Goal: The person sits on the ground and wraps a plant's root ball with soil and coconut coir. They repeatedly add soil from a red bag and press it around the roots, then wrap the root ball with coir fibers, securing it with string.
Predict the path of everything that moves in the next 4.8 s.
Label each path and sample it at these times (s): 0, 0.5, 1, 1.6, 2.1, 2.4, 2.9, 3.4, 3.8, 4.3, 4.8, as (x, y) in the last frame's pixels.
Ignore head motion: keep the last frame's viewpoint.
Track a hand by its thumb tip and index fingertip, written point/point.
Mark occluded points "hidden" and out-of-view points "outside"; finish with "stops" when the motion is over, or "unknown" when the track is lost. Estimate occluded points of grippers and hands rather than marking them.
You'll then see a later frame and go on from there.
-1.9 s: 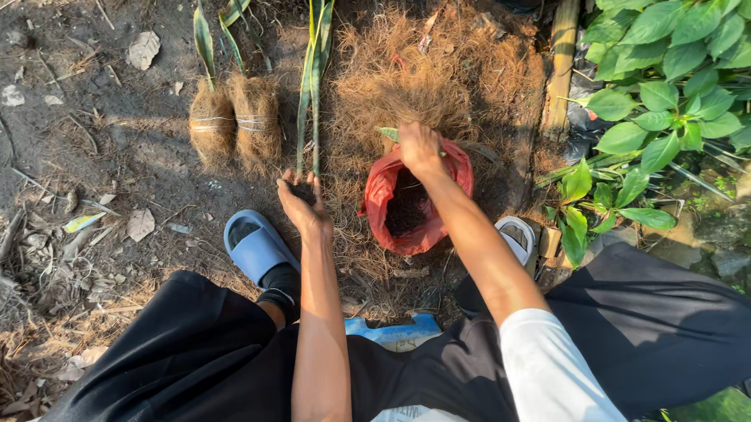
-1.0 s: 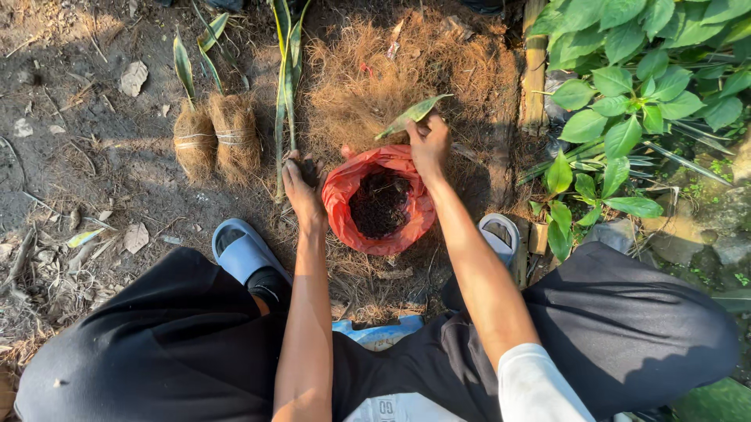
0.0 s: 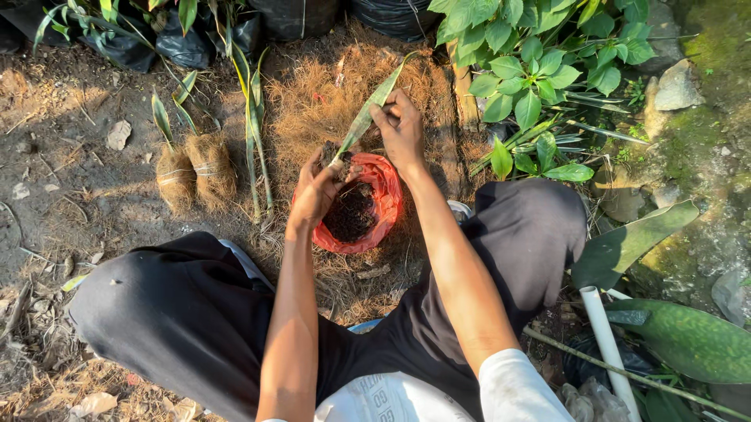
snake plant cutting with soil root ball: (366, 115) (368, 129) (350, 135) (385, 146) (387, 149) (400, 138) (366, 152) (336, 157) (302, 149) (294, 156) (360, 147)
left hand: (336, 165)/(323, 147) (335, 174)/(336, 152) (334, 188)/(343, 182) (359, 197)/(361, 189) (365, 197)/(352, 193) (363, 201)/(348, 173) (332, 189)/(323, 183) (329, 183)/(357, 181) (330, 177)/(334, 204) (310, 173)/(329, 199) (349, 185)/(344, 165)
right hand: (372, 108)/(378, 111) (378, 125)/(376, 124) (353, 197)/(353, 173) (385, 177)/(349, 165) (394, 178)/(354, 176) (384, 170)/(371, 182) (360, 177)/(365, 204) (345, 192)/(345, 173) (380, 173)/(368, 163) (367, 182)/(351, 170) (367, 193)/(339, 178)

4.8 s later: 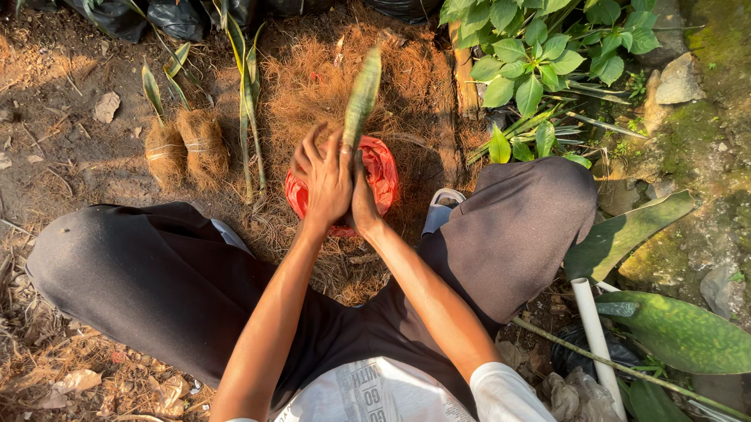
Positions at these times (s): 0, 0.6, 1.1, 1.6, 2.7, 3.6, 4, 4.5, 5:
snake plant cutting with soil root ball: (358, 115) (375, 124) (307, 116) (304, 116) (277, 119) stops
left hand: (345, 152)/(341, 133) (339, 153)/(331, 132) (332, 150)/(332, 153) (319, 157)/(324, 163) (299, 146)/(317, 160) stops
right hand: (362, 161)/(336, 147) (353, 153)/(351, 172) (347, 156)/(348, 137) (357, 159)/(357, 157) (348, 202)/(353, 187) (347, 194)/(349, 187) (346, 190)/(347, 186) (336, 206)/(342, 196) (342, 209)/(343, 197)

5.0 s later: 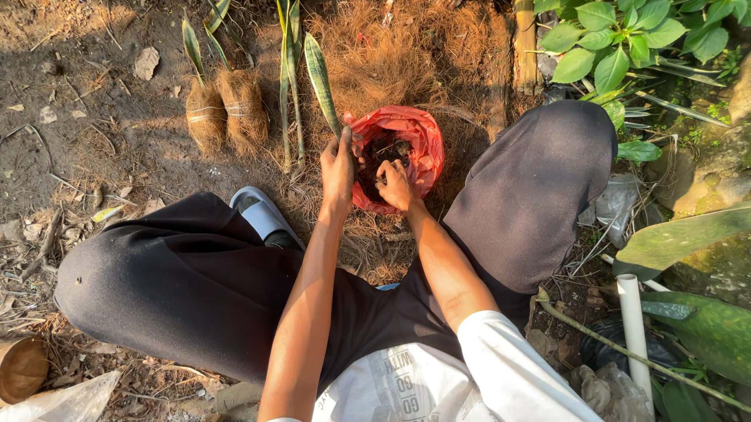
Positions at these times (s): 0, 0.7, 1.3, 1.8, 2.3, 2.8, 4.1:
snake plant cutting with soil root ball: (324, 96) (323, 96) (327, 98) (317, 97) (325, 97) (321, 105) (385, 83)
left hand: (346, 128)/(361, 142) (346, 130)/(360, 143) (348, 131)/(361, 143) (341, 131)/(353, 136) (350, 124)/(357, 134) (358, 128)/(360, 126) (390, 144)/(391, 118)
right hand: (378, 185)/(381, 173) (388, 184)/(381, 173) (385, 175)/(386, 165) (375, 150)/(378, 142) (364, 157)/(365, 147) (374, 164)/(373, 155) (407, 145)/(392, 125)

